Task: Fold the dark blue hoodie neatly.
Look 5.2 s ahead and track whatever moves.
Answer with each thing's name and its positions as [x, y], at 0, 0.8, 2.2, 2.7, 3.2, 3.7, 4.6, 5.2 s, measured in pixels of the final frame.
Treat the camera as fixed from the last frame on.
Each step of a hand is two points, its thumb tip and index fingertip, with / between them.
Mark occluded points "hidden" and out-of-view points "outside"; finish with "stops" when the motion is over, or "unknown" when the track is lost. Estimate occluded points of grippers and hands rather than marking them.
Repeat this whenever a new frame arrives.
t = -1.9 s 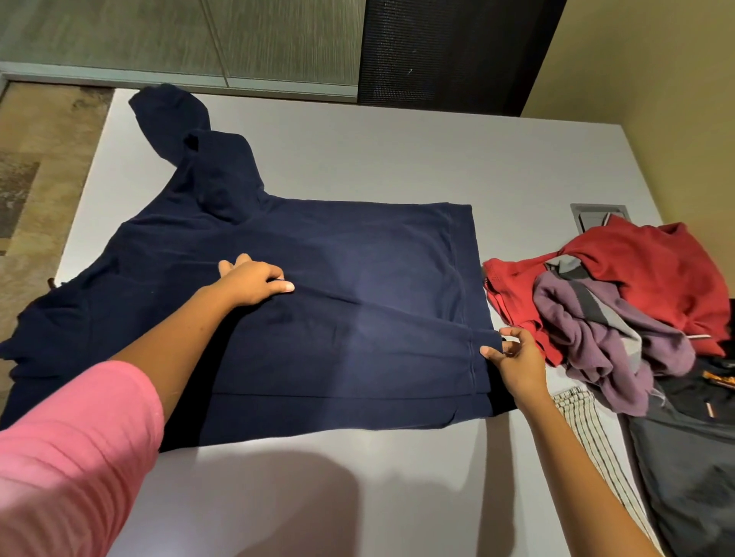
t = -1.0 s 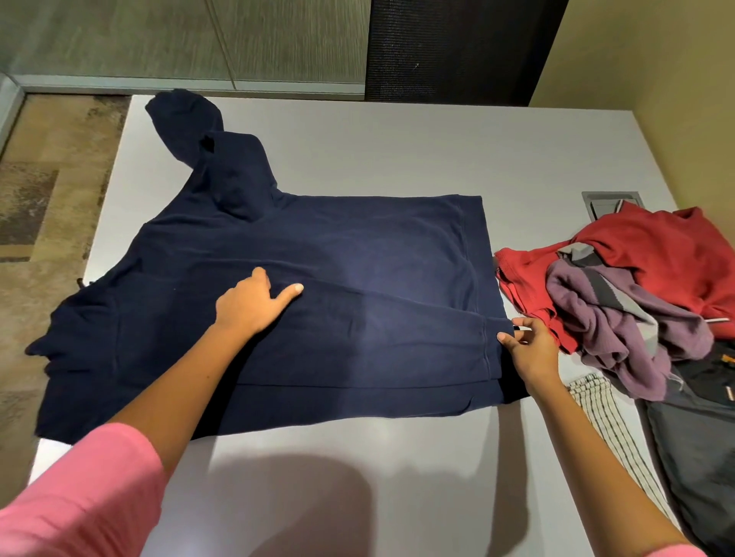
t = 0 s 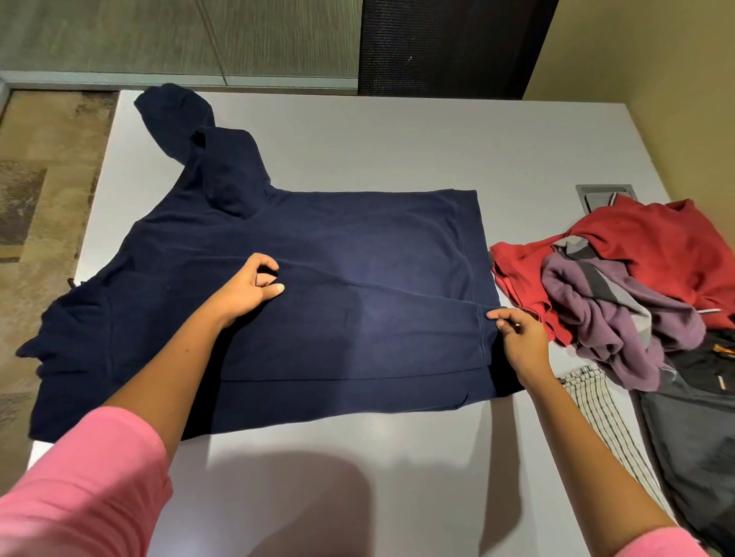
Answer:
dark blue hoodie: [293, 308] [286, 304] [293, 300] [298, 300] [277, 312] [278, 332] [271, 341] [258, 339]
left hand: [284, 288]/[280, 273] [275, 349]/[259, 321] [174, 206]/[155, 190] [166, 187]/[172, 191] [102, 227]/[121, 234] [128, 324]/[135, 332] [129, 333]/[124, 332] [103, 305]/[107, 314]
right hand: [499, 326]/[488, 314] [413, 349]/[432, 327] [452, 207]/[442, 185] [467, 198]/[461, 196] [499, 240]/[492, 230] [494, 310]/[500, 303] [441, 296]/[447, 277] [233, 265]/[252, 249]

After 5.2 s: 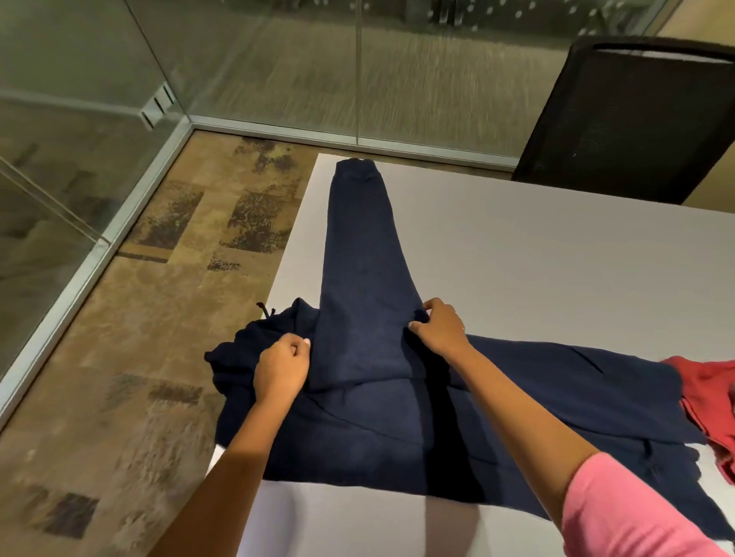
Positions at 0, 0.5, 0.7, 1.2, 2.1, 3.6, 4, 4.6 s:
dark blue hoodie: [425, 402] [422, 405] [422, 403] [423, 404] [393, 358] [462, 429] [485, 462] [487, 449]
left hand: [301, 337]/[299, 346] [303, 310]/[294, 321] [295, 320]/[287, 319] [315, 314]/[316, 295] [340, 321]/[335, 296] [351, 382]/[351, 367] [323, 385]/[340, 410] [456, 436]/[446, 382]
right hand: [409, 323]/[423, 311] [404, 330]/[418, 313] [417, 338]/[427, 317] [411, 304]/[426, 279] [348, 190]/[354, 167] [671, 104]/[678, 83] outside outside

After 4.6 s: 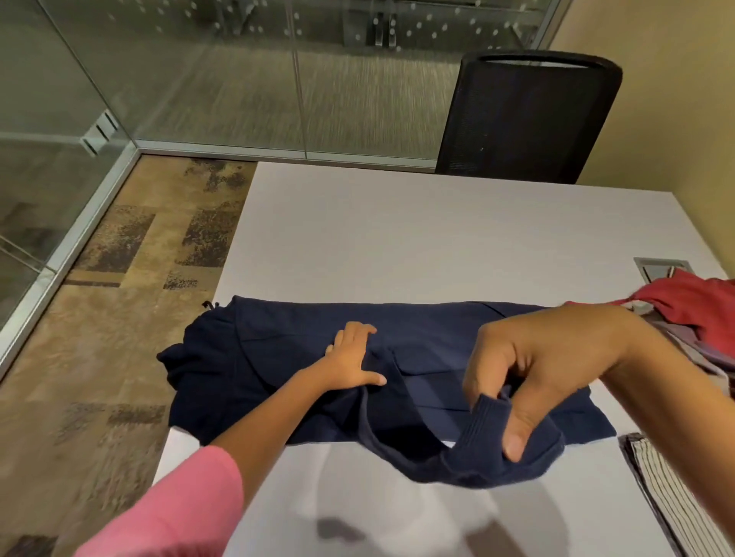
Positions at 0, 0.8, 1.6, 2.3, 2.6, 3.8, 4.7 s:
dark blue hoodie: [390, 368] [388, 370] [379, 370] [388, 370] [393, 370] [435, 379] [403, 374]
left hand: [386, 381]/[377, 341] [307, 364]/[286, 376] [313, 335]/[293, 330] [383, 372]/[360, 349] [383, 371]/[360, 350] [308, 380]/[298, 356] [172, 371]/[178, 368]
right hand: [503, 445]/[471, 442] [559, 293]/[565, 297] [556, 348]/[574, 345] [543, 356]/[554, 367] [549, 360]/[554, 359] [468, 348]/[479, 319] [329, 401]/[323, 369]

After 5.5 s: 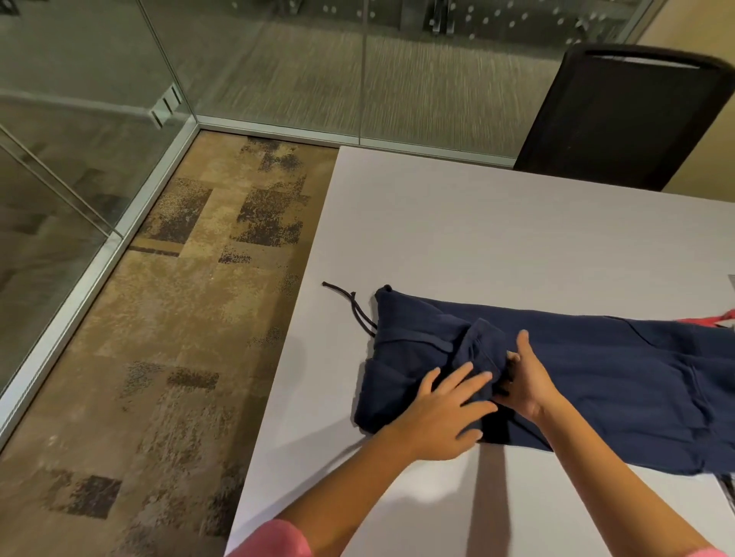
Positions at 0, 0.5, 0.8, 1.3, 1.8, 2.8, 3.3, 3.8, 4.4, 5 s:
dark blue hoodie: [563, 379] [592, 376] [594, 376] [577, 378] [565, 376] [573, 374] [591, 380] [594, 382] [590, 386] [511, 380]
left hand: [474, 425]/[486, 401] [403, 369]/[385, 340] [420, 377]/[401, 355] [403, 319]/[403, 291] [434, 338]/[431, 308] [420, 336]/[417, 338] [493, 365]/[506, 358] [462, 382]/[452, 357] [417, 346]/[395, 341] [351, 339]/[337, 327]
right hand: [515, 328]/[477, 345] [543, 340]/[538, 335] [554, 363]/[541, 353] [564, 356]/[554, 331] [462, 378]/[474, 351] [466, 375]/[475, 341] [524, 375]/[509, 365] [517, 384]/[521, 356] [532, 399]/[529, 359] [481, 368]/[488, 344]

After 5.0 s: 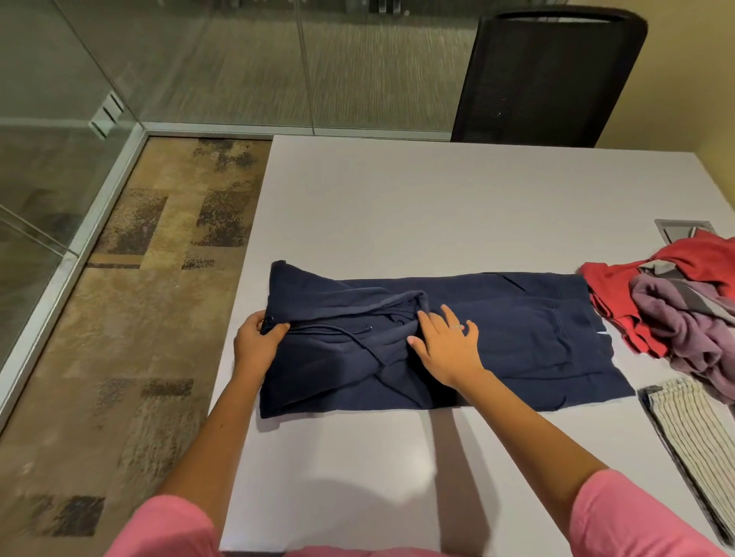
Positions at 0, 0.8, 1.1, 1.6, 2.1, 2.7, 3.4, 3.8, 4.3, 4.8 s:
dark blue hoodie: [442, 342] [435, 341] [437, 339] [457, 340] [482, 338] [514, 316] [527, 331] [529, 329] [516, 331] [470, 353]
left hand: [284, 322]/[272, 313] [280, 321]/[267, 311] [285, 317]/[273, 305] [339, 302]/[307, 266] [414, 312]/[405, 281] [452, 305]/[439, 285] [521, 335]/[502, 302] [520, 334]/[500, 299] [497, 339]/[475, 311] [471, 390]/[435, 378]
right hand: [411, 334]/[421, 311] [416, 307]/[430, 315] [444, 341]/[446, 329] [391, 332]/[396, 313] [409, 298]/[411, 302] [550, 285]/[547, 278] [600, 315]/[603, 317] [540, 319]/[561, 302] [518, 314]/[535, 293] [448, 344]/[449, 302]

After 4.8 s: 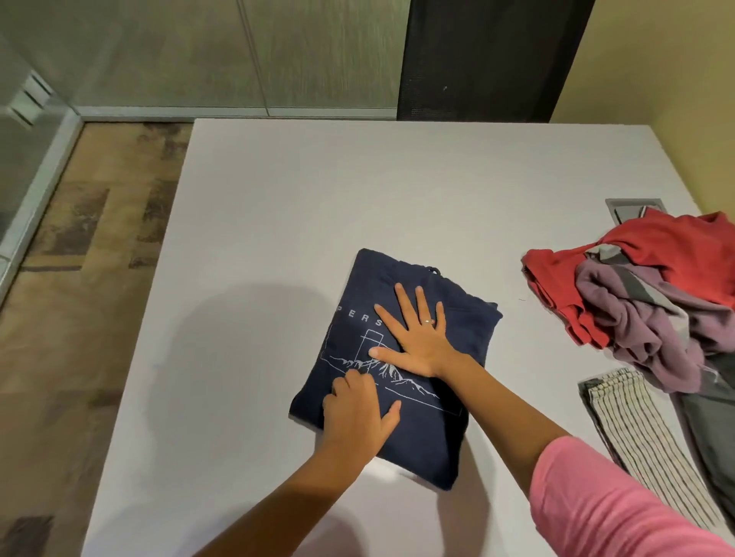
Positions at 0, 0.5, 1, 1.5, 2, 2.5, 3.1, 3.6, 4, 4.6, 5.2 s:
dark blue hoodie: [396, 359] [397, 362] [376, 374] [371, 382] [375, 382] [375, 381] [393, 386] stops
folded white checked cloth: [649, 446] [649, 446] [649, 446] [649, 446] [649, 446] [649, 446] [649, 446] [595, 443] [547, 429] [546, 440] [439, 420]
left hand: [397, 400]/[361, 388] [377, 381]/[372, 348] [364, 398]/[350, 372] [378, 402]/[368, 362] [407, 412]/[398, 362] [402, 399]/[392, 363] [432, 421]/[416, 380] [432, 420]/[415, 380] [429, 422]/[412, 383] [423, 426]/[411, 391] [414, 348]/[390, 316]
right hand: [371, 352]/[378, 303] [398, 371]/[413, 353] [395, 391]/[414, 350] [415, 362]/[432, 372] [436, 356]/[444, 355] [428, 368]/[440, 379] [556, 413]/[575, 397] [534, 426]/[534, 420] [539, 416]/[579, 407] [544, 421]/[541, 401] [440, 402]/[434, 371]

